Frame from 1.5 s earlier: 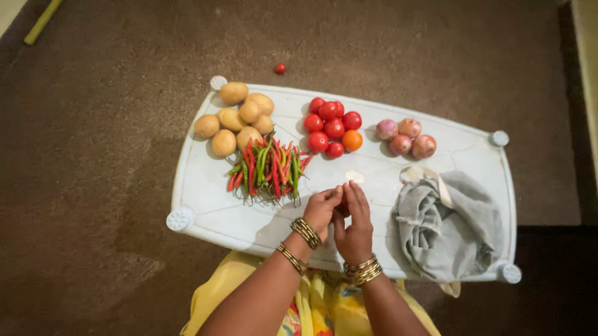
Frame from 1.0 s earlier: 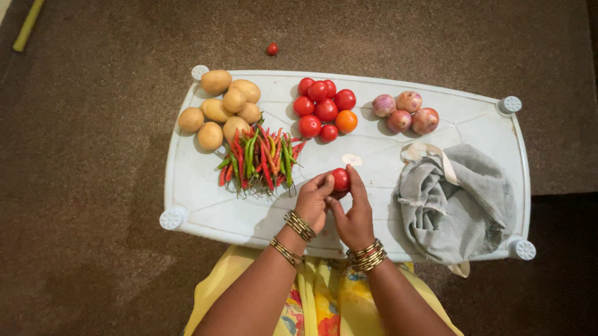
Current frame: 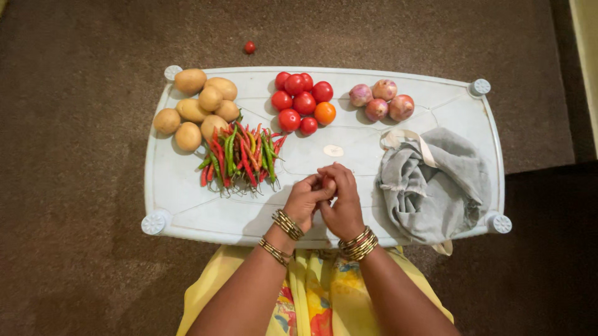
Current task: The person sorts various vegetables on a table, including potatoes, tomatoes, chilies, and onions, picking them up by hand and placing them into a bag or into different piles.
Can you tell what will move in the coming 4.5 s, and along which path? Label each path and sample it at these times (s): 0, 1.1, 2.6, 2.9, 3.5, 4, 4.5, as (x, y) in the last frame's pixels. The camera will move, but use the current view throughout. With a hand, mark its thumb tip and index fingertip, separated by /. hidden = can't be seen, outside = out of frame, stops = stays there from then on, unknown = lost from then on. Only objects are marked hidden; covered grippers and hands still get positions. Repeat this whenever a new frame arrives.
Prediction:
red tomato: (328, 184) (336, 186) (324, 174) stops
left hand: (332, 186)/(331, 177) (329, 183)/(334, 178) (311, 171)/(318, 169) (312, 173)/(318, 172) (308, 169)/(313, 162) (312, 171)/(322, 170) (307, 167)/(324, 168)
right hand: (323, 197)/(323, 171) (322, 202)/(327, 173) (328, 182)/(333, 163) (341, 175)/(337, 167) (333, 180)/(334, 170) (331, 182)/(333, 168) (318, 189)/(330, 163)

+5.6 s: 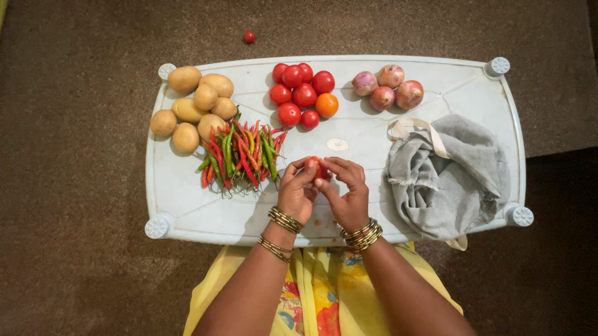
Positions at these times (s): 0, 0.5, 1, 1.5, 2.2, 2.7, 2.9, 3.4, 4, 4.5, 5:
red tomato: (317, 169) (318, 168) (324, 169) (326, 171) (331, 172) (330, 170) (330, 170) (339, 164) (292, 98) hidden hidden
yellow-brown potato: (184, 79) (184, 79) (184, 79) (184, 79) (184, 79) (184, 79) (184, 79) (184, 79) (184, 79) (184, 79) (182, 65)
left hand: (309, 163)/(311, 160) (307, 162)/(314, 155) (315, 165)/(319, 155) (319, 166)/(320, 156) (323, 168)/(326, 163) (315, 164)/(318, 167) (316, 165)/(318, 165) (317, 163)/(321, 168) (322, 164)/(325, 161) (323, 160)/(331, 158) (316, 159)/(327, 160)
right hand: (317, 182)/(324, 161) (327, 174)/(327, 156) (343, 170)/(330, 158) (346, 174)/(331, 159) (329, 176)/(328, 159) (336, 170)/(334, 157) (336, 170)/(336, 155) (330, 172)/(344, 152) (280, 109)/(294, 90) (198, 84)/(181, 70) (186, 74)/(165, 56)

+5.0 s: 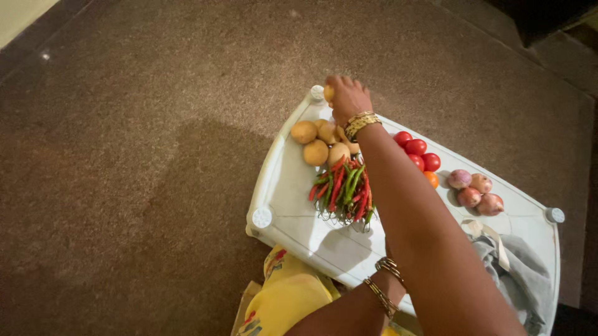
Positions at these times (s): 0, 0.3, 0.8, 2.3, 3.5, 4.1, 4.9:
yellow-brown potato: (334, 94) (397, 167) (422, 243) (423, 246) (429, 249) stops
left hand: (402, 224)/(410, 228) (387, 216)/(403, 226) (415, 220)/(423, 228) (408, 220)/(423, 233) (430, 227)/(433, 237) (425, 225)/(434, 232) (423, 227)/(426, 228)
right hand: (331, 103)/(326, 81) (402, 173)/(408, 149) (433, 248)/(429, 236) (438, 253)/(437, 247) (437, 252)/(434, 252) (437, 251)/(431, 247) (427, 257)/(430, 242)

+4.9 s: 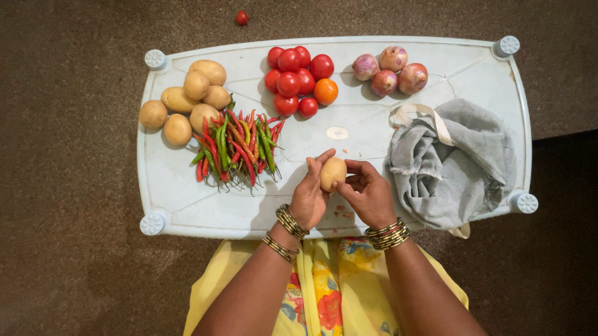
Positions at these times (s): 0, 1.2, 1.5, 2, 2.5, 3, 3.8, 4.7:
left hand: (306, 159)/(334, 151) (306, 160)/(335, 149) (307, 161)/(334, 149) (308, 161)/(334, 150) (340, 178)/(340, 156) (315, 158)/(331, 163) (324, 157)/(343, 176) (321, 160)/(339, 183)
right hand: (337, 184)/(345, 164) (339, 184)/(344, 161) (339, 185)/(345, 161) (341, 185)/(344, 160) (340, 179)/(348, 166) (335, 184)/(336, 165) (355, 168)/(344, 167) (353, 178)/(348, 176)

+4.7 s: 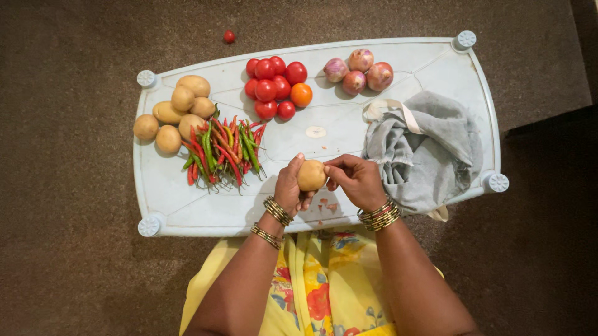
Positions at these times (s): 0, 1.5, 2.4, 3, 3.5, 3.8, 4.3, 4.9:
yellow-brown potato: (311, 175) (309, 168) (318, 169) (317, 168) (317, 168) (318, 167) (322, 169) (316, 164)
left hand: (297, 154)/(317, 175) (292, 151)/(313, 169) (305, 156)/(326, 153) (304, 155)/(324, 155) (304, 156)/(324, 153) (304, 155)/(324, 154) (309, 158)/(323, 155) (302, 153)/(317, 152)
right hand: (328, 169)/(324, 168) (321, 165)/(316, 155) (335, 156)/(327, 153) (336, 161)/(330, 156) (334, 162)/(330, 155) (336, 161)/(330, 155) (316, 174)/(326, 158) (327, 165)/(324, 149)

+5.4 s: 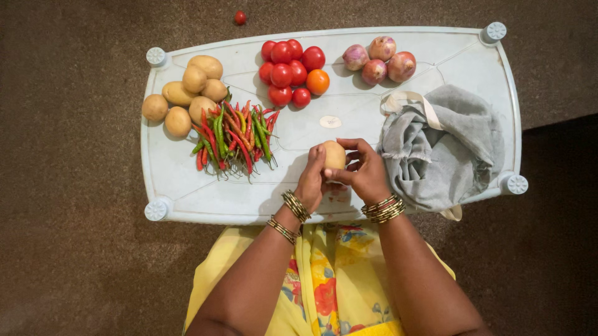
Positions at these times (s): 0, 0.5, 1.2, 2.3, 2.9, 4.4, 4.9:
left hand: (318, 148)/(330, 146) (314, 144)/(333, 158) (331, 154)/(340, 155) (311, 143)/(330, 161) (315, 145)/(330, 152) (316, 145)/(331, 154) (322, 148)/(331, 147)
right hand: (327, 173)/(338, 143) (343, 152)/(338, 144) (347, 146)/(342, 152) (343, 154)/(341, 143) (344, 156)/(342, 149) stops

